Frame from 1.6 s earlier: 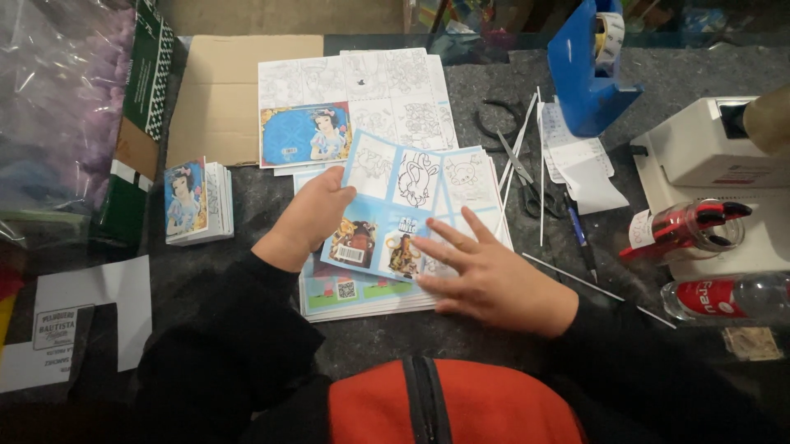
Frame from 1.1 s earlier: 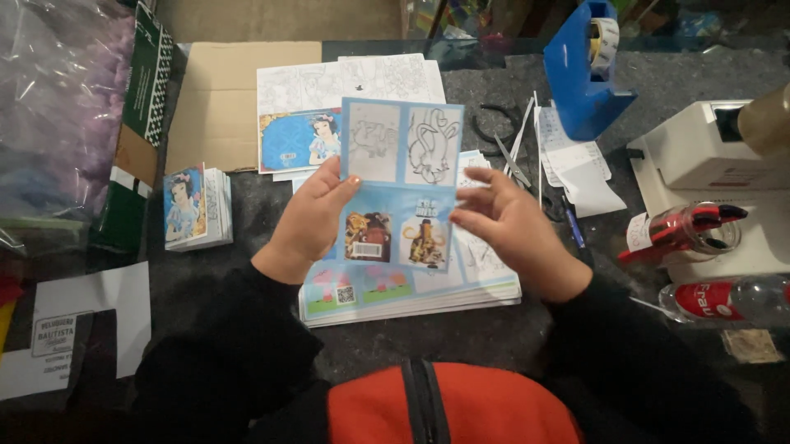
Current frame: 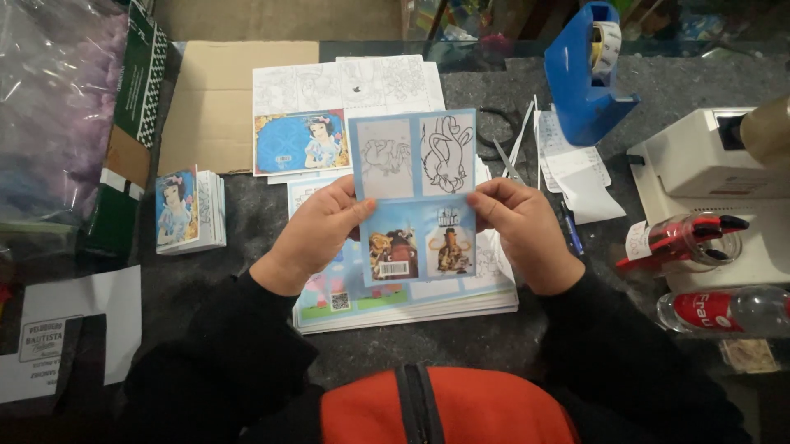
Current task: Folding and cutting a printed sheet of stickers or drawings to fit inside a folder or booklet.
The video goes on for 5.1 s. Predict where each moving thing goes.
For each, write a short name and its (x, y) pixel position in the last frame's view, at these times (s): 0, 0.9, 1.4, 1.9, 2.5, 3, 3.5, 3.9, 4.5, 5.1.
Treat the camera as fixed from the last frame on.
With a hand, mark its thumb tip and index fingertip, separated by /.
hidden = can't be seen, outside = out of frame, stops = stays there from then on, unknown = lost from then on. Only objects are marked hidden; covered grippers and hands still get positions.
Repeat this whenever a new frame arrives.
blue Ice Age coloring sheet: (415, 197) (424, 212) (431, 234) (424, 214) (410, 193) (401, 179) (397, 170) (403, 156) (409, 179) (442, 148)
left hand: (373, 201)/(385, 192) (380, 213)/(393, 204) (390, 231)/(405, 222) (385, 215)/(397, 212) (371, 198)/(384, 190) (360, 185)/(375, 171) (354, 180)/(367, 165) (330, 167)/(357, 167) (334, 170)/(356, 171) (368, 224)/(389, 185)
right hand: (474, 197)/(466, 205) (483, 193)/(476, 196) (509, 171)/(500, 173) (495, 184)/(483, 190) (472, 206)/(465, 215) (468, 220)/(463, 223) (464, 217)/(461, 208) (471, 207)/(464, 197) (459, 230)/(457, 227) (484, 199)/(472, 201)

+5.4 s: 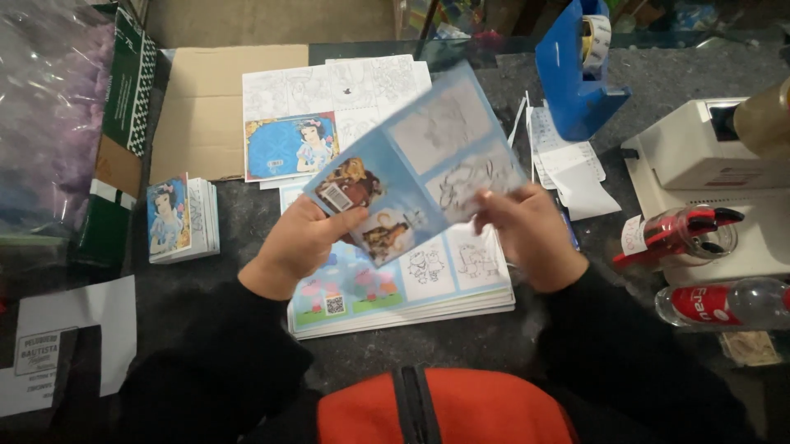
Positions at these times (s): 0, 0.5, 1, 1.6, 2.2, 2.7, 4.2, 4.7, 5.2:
blue Ice Age coloring sheet: (417, 170) (415, 185) (378, 148) (378, 140) (377, 138) (377, 139) (391, 147) stops
black-handled scissors: (507, 167) (507, 167) (507, 167) (519, 183) (526, 154) (544, 137) (431, 234) (428, 233) (425, 230)
left hand: (359, 209)/(368, 186) (353, 199)/(366, 183) (345, 185)/(355, 165) (342, 182)/(355, 172) (338, 179)/(351, 173) (335, 181)/(348, 172) (353, 197)/(372, 191) stops
right hand: (477, 198)/(466, 198) (483, 190)/(480, 189) (555, 143)/(553, 136) (526, 211)/(536, 191) (536, 184)/(526, 168) (549, 168)/(524, 148) (459, 269)/(428, 241) stops

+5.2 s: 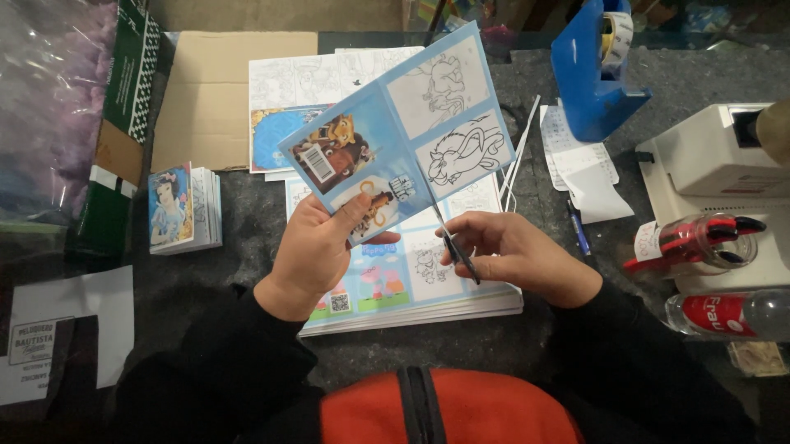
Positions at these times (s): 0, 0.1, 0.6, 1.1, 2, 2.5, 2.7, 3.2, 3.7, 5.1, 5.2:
right hand: (467, 267)/(437, 237) (468, 267)/(437, 236) (467, 268)/(440, 237) (468, 263)/(439, 236) (463, 265)/(440, 237) (479, 265)/(444, 245) (466, 262)/(438, 238) (457, 257)/(439, 228) (459, 253)/(442, 230) (459, 252)/(440, 236) (464, 256)/(442, 235)

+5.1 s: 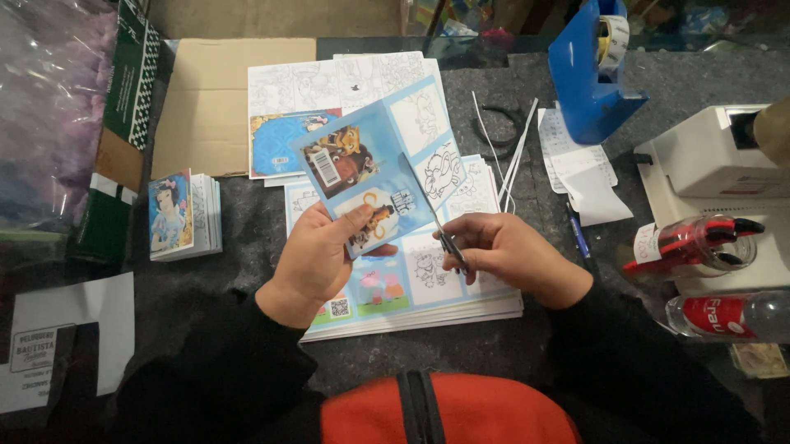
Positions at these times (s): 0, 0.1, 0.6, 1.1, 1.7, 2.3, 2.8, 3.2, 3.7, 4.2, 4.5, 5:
blue Ice Age coloring sheet: (395, 160) (392, 160) (375, 151) (394, 172) (391, 180) (420, 201) (421, 200) (419, 205) (421, 199) (421, 197) (424, 190) (431, 195)
black-handled scissors: (441, 229) (442, 231) (525, 191) (546, 185) (532, 169) stops
left hand: (364, 206)/(381, 200) (361, 205)/(378, 199) (347, 195)/(361, 184) (354, 201)/(364, 192) (354, 206)/(360, 193) (355, 203)/(352, 198) (349, 199)/(340, 180) (350, 203)/(338, 159) (349, 202)/(334, 152) (351, 205)/(340, 150) (347, 202)/(315, 147) (361, 212)/(361, 195)
right hand: (457, 254)/(438, 238) (461, 258)/(440, 238) (525, 227)/(516, 195) (550, 215)/(561, 199) (531, 187)/(544, 184) (481, 211)/(484, 195) (484, 204)/(494, 175) (486, 201)/(490, 190) (493, 192)/(492, 189) (491, 194)/(496, 187) (496, 194)/(510, 186) (519, 184)/(528, 179)

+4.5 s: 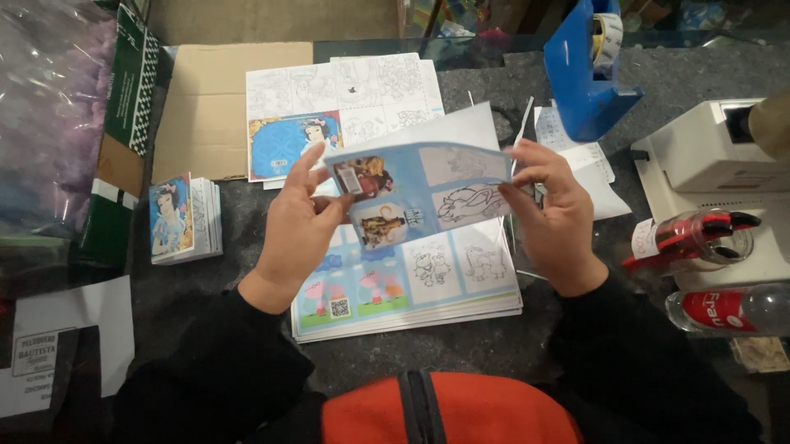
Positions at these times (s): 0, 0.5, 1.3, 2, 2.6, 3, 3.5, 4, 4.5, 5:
blue Ice Age coloring sheet: (426, 187) (433, 192) (413, 212) (418, 223) (417, 224) (413, 235) (411, 247) (412, 249) (414, 249) (419, 248)
left hand: (349, 199)/(318, 145) (363, 209)/(363, 193) (349, 198)/(339, 184) (364, 220)/(370, 196) (339, 188)/(332, 171) (372, 250)/(370, 242) (374, 250)/(378, 244) (375, 252)/(379, 252) (381, 247)/(382, 245) (377, 253)/(382, 250)
right hand: (497, 191)/(511, 184) (520, 181)/(529, 177) (474, 232)/(466, 217) (497, 224)/(490, 206) (483, 228)/(477, 217) (473, 232)/(466, 221) (457, 247)/(457, 241) (451, 249)/(449, 238) (461, 247)/(453, 240) (460, 246)/(453, 238)

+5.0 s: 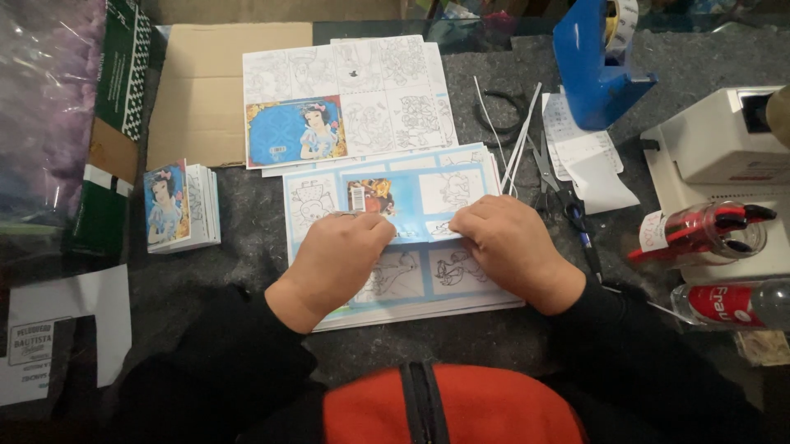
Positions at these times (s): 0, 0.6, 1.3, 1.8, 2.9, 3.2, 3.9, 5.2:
left hand: (378, 244)/(383, 241) (383, 246)/(380, 242) (381, 226)/(373, 210) (383, 220)/(377, 201) (380, 211)/(375, 197) (381, 212)/(378, 197) (395, 222)/(389, 202) (409, 255)/(418, 215)
right hand: (463, 237)/(456, 229) (461, 236)/(450, 228) (466, 225)/(468, 203) (457, 220)/(460, 191) (454, 214)/(452, 186) (453, 213)/(451, 187) (450, 212)/(441, 192) (447, 219)/(448, 188)

